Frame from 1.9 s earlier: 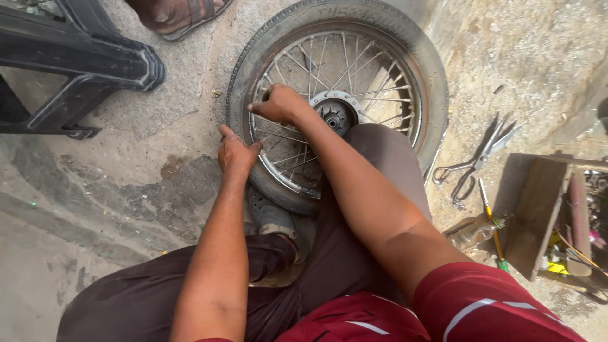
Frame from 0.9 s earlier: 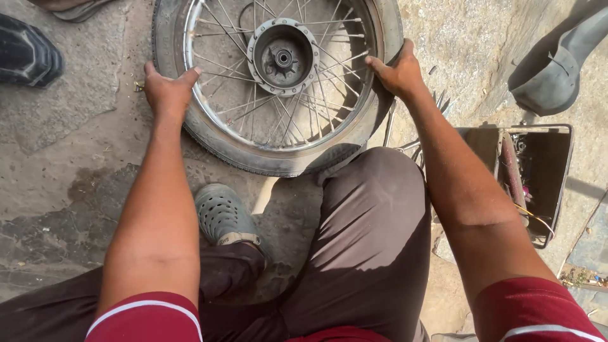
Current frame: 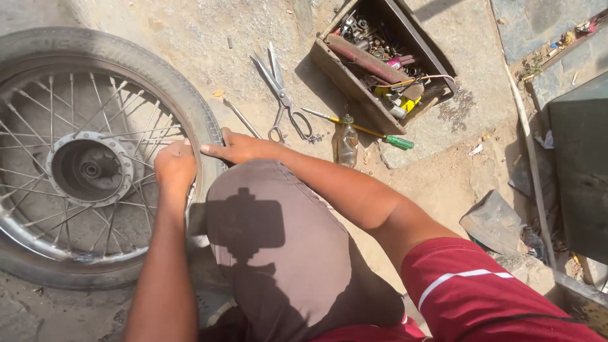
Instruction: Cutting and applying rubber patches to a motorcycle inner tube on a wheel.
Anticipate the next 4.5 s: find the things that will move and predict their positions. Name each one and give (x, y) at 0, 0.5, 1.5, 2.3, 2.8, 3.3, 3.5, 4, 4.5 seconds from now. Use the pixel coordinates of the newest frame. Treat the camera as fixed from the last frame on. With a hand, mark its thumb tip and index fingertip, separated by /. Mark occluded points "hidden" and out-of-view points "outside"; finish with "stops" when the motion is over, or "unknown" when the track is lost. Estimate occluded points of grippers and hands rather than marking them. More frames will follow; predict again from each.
open wooden toolbox: (385, 65) (387, 55) (370, 83) stops
flat wooden rasp block: (410, 91) (410, 91) hidden (366, 92) (389, 90) (379, 130) stops
thin bent wire: (423, 78) (423, 78) (381, 104) (419, 143) (373, 188) stops
left hand: (184, 138)/(188, 151) (190, 173)/(194, 175) (190, 207)/(184, 204) (190, 210)/(185, 207) (188, 214)/(187, 210) (182, 216)/(183, 217) stops
right hand: (199, 148)/(218, 134) (314, 53)/(319, 40) (398, 98)/(397, 84) (380, 117)/(386, 96) (386, 119)/(414, 81) (342, 60)/(347, 60) (339, 64)/(349, 63) (366, 56)/(366, 59) (362, 61)/(361, 40)

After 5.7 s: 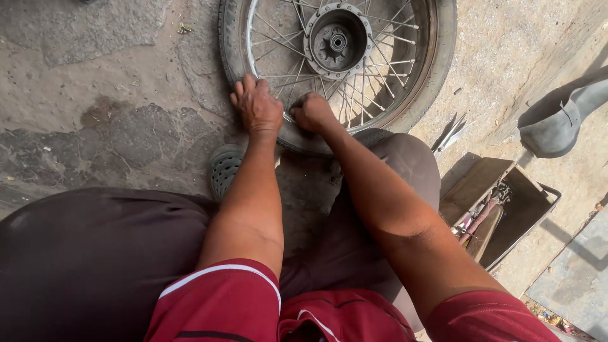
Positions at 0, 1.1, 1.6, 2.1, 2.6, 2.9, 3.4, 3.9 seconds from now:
right hand: (292, 112)/(294, 108) (297, 122)/(296, 118) (296, 114)/(298, 109) (294, 113)/(297, 108) (295, 116)/(295, 110) (298, 120)/(293, 117) (298, 122)/(295, 119) (296, 123)/(298, 120)

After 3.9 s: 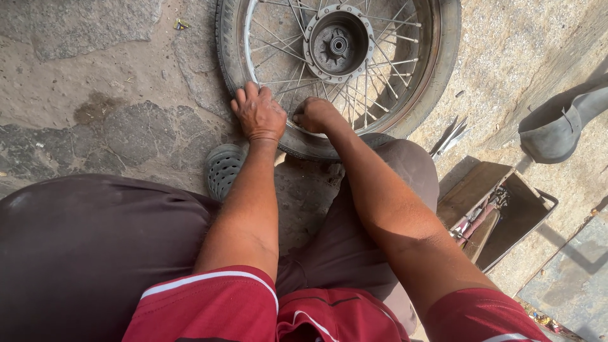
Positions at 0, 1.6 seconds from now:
spoked motorcycle wheel with tire: (338, 44) (349, 38)
small metal valve tool: (295, 118) (322, 85)
right hand: (295, 120)/(297, 116) (321, 89)/(324, 81)

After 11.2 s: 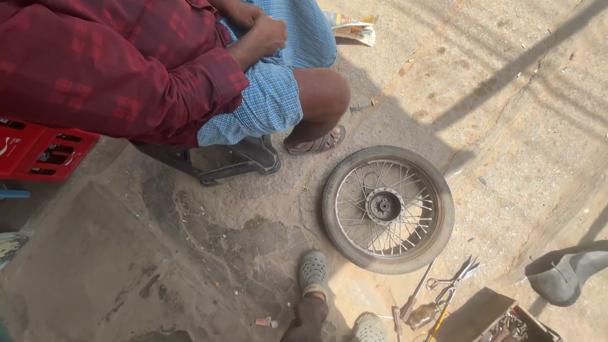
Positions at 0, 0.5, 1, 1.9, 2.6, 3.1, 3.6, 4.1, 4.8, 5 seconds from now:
left hand: (305, 147)/(311, 141) (337, 335)/(337, 329) (325, 310)/(326, 307) (330, 205)/(330, 197) (358, 171)/(352, 148) (350, 174)/(344, 152) (351, 173)/(345, 152) (342, 192)/(325, 171) (338, 208)/(325, 195) (337, 210)/(324, 198)

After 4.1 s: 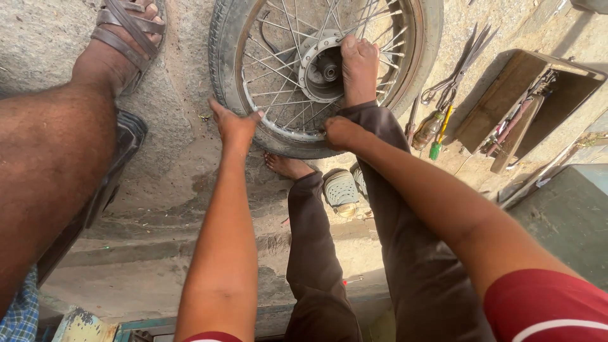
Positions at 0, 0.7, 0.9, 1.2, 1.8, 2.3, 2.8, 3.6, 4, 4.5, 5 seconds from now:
spoked motorcycle wheel with tire: (326, 61) (334, 53) (334, 53) (335, 52) (338, 48) (340, 54) (340, 54) (340, 54) (331, 64) (327, 61) (317, 64)
small plastic bottle of dark liquid: (427, 128) (427, 128) (427, 128) (427, 128) (427, 128) (427, 128) (427, 128) (468, 120) (435, 49) (435, 60) (427, 91)
left hand: (263, 113)/(207, 97) (277, 136)/(244, 125) (277, 136)/(246, 127) (277, 135)/(243, 127) (278, 140)/(244, 126) (254, 153)/(240, 138) (304, 198)/(295, 187) (314, 171)/(302, 158) (251, 88)/(202, 69) (252, 104)/(213, 93) (337, 172)/(328, 173)
right hand: (330, 137)/(325, 132) (328, 123)/(325, 120) (331, 118)/(327, 110) (334, 119)/(328, 108) (336, 116)/(329, 111) (369, 131)/(366, 123) (473, 151)/(471, 145) (470, 130)/(472, 124) (431, 72)/(459, 47) (429, 79)/(457, 61) (421, 109)/(447, 94)

